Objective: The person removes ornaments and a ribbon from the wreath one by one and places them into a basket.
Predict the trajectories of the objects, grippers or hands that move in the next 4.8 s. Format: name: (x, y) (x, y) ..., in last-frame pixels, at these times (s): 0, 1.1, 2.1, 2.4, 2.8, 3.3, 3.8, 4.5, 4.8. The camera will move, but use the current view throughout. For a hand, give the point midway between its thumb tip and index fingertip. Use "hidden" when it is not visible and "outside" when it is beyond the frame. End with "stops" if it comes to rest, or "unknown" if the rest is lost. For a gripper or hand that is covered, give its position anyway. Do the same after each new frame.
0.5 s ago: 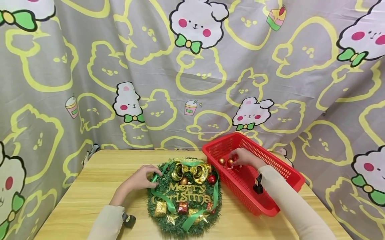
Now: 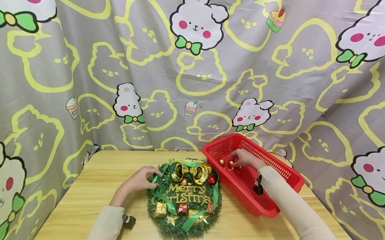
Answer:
right hand: (232, 164) (232, 163) (219, 157) (211, 167) (206, 177) (206, 182) stops

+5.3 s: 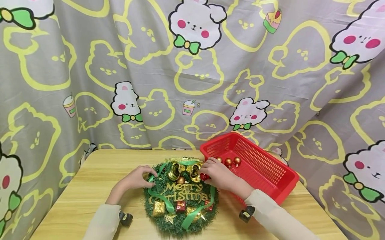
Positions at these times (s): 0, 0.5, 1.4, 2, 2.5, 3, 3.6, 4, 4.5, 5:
red ball ornament: (204, 176) (201, 171) (216, 150) (225, 142) (229, 143) (230, 146) (229, 149) (227, 150) (226, 152) (225, 155)
right hand: (201, 179) (198, 175) (214, 153) (224, 145) (229, 145) (231, 147) (229, 151) (227, 151) (226, 154) (225, 156)

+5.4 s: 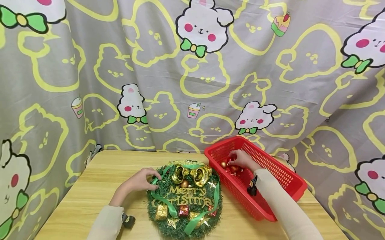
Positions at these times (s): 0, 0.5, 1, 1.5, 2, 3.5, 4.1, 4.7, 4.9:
right hand: (229, 162) (229, 162) (230, 159) (231, 157) (226, 154) (187, 186) (185, 190) (185, 187) (184, 187)

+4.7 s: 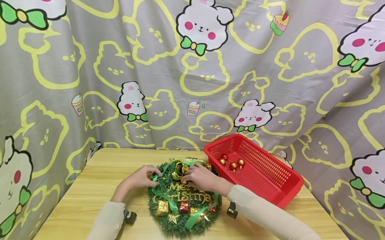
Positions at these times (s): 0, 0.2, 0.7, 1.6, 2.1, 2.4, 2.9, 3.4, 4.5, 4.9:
gold ball ornament: (184, 181) (184, 181) (185, 181) (186, 181) (187, 181) (187, 181) (188, 180) (190, 177) (195, 182) (196, 181)
right hand: (185, 184) (185, 183) (184, 183) (184, 183) (186, 182) (187, 182) (188, 181) (189, 178) (194, 183) (196, 182)

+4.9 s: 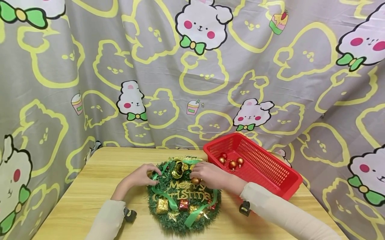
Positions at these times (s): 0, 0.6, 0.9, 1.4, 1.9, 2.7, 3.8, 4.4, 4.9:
gold ball ornament: (196, 180) (198, 177) (198, 175) (197, 173) (197, 169) (211, 152) (238, 147) (239, 150) (238, 154)
right hand: (195, 181) (198, 179) (198, 177) (197, 173) (197, 171) (212, 153) (238, 148) (241, 152) (239, 155)

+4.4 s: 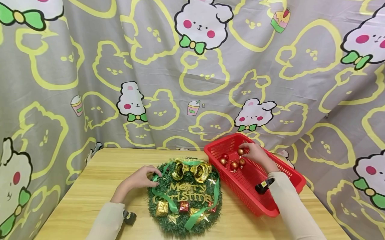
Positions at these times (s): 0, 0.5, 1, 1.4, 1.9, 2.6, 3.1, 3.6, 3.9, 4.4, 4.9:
gold ball ornament: (241, 151) (240, 155) (239, 158) (238, 160) (236, 161) stops
right hand: (242, 153) (241, 156) (240, 160) (239, 162) (237, 163) (235, 164) (235, 164) (235, 165) (235, 165) (235, 162) (237, 153)

